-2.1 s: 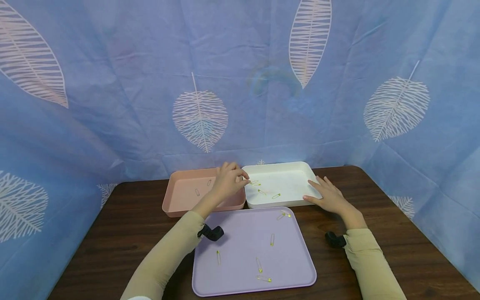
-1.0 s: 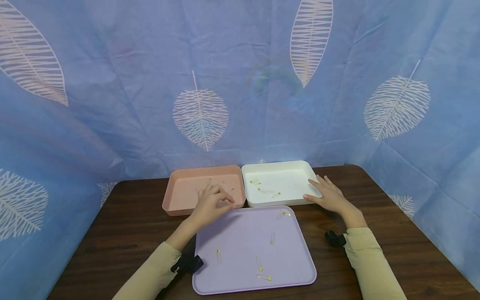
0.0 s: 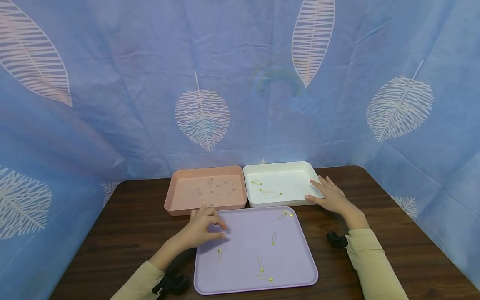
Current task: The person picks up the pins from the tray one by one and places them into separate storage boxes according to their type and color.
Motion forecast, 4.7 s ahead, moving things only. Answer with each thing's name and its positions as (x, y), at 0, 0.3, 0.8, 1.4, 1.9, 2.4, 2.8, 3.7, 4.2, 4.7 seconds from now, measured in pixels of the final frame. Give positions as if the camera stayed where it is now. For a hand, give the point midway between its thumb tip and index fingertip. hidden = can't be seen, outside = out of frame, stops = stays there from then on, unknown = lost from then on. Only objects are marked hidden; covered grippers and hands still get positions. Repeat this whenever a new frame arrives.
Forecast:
gold safety pin: (221, 256) (221, 256) (221, 256) (225, 255) (226, 252) (232, 246) (238, 238) (249, 218) (255, 204) (260, 191)
left hand: (231, 234) (229, 247) (226, 253) (223, 253) (223, 253) (229, 246) (235, 237) (248, 219) (253, 204) (260, 193)

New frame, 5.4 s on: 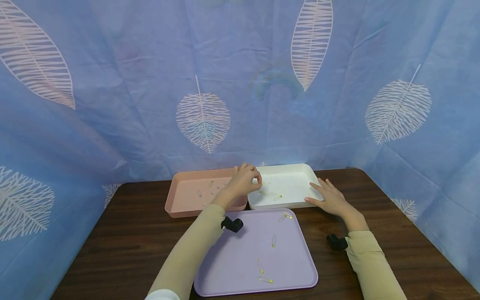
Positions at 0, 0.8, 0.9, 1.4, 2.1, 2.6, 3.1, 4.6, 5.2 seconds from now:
left hand: (266, 185) (271, 181) (271, 180) (273, 181) (272, 180) (269, 186) (267, 198) (268, 249) (265, 260)

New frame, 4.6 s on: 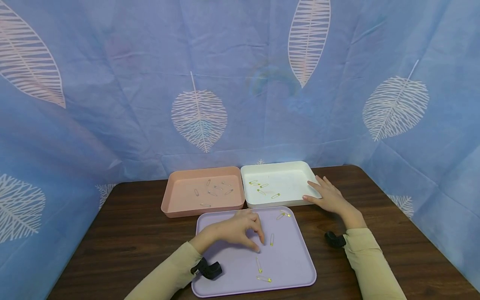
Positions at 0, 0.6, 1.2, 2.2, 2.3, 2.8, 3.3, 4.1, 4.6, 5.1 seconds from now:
gold safety pin: (259, 265) (259, 265) (262, 265) (269, 237) (271, 231) (275, 212) (277, 195) (275, 181) (273, 179) (270, 191)
left hand: (266, 248) (263, 259) (261, 261) (267, 234) (269, 229) (274, 213) (278, 197) (275, 184) stops

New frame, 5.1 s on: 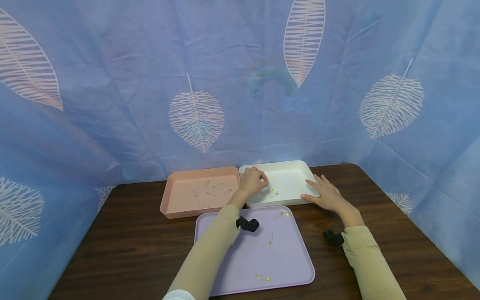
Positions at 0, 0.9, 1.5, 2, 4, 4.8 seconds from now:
gold safety pin: (271, 239) (271, 239) (271, 239) (271, 239) (275, 237) (281, 216)
left hand: (273, 183) (269, 191) (277, 205) (281, 224) (274, 235) (281, 217)

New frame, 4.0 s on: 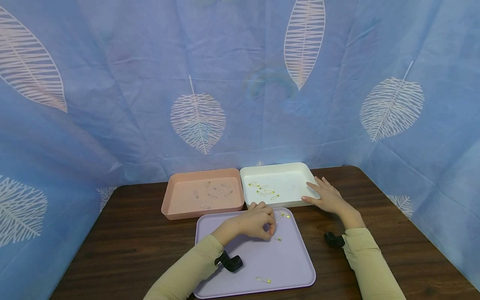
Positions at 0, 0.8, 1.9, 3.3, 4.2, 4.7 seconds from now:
gold safety pin: (276, 238) (282, 218) (279, 192) (277, 187) stops
left hand: (275, 237) (282, 219) (280, 193) (280, 179) (279, 183) (277, 190)

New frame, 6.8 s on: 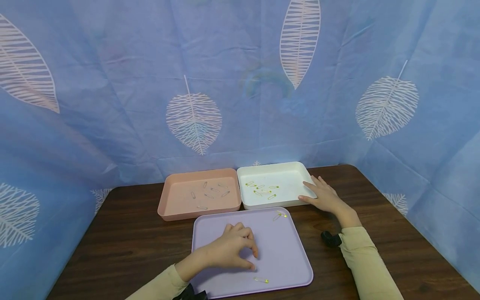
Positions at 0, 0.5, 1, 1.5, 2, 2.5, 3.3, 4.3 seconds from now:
gold safety pin: (262, 280) (262, 280) (262, 281) (262, 281) (262, 281) (263, 263) (267, 216) (270, 181)
left hand: (261, 265) (262, 278) (261, 280) (262, 280) (259, 281) (259, 264) (265, 215) (270, 182)

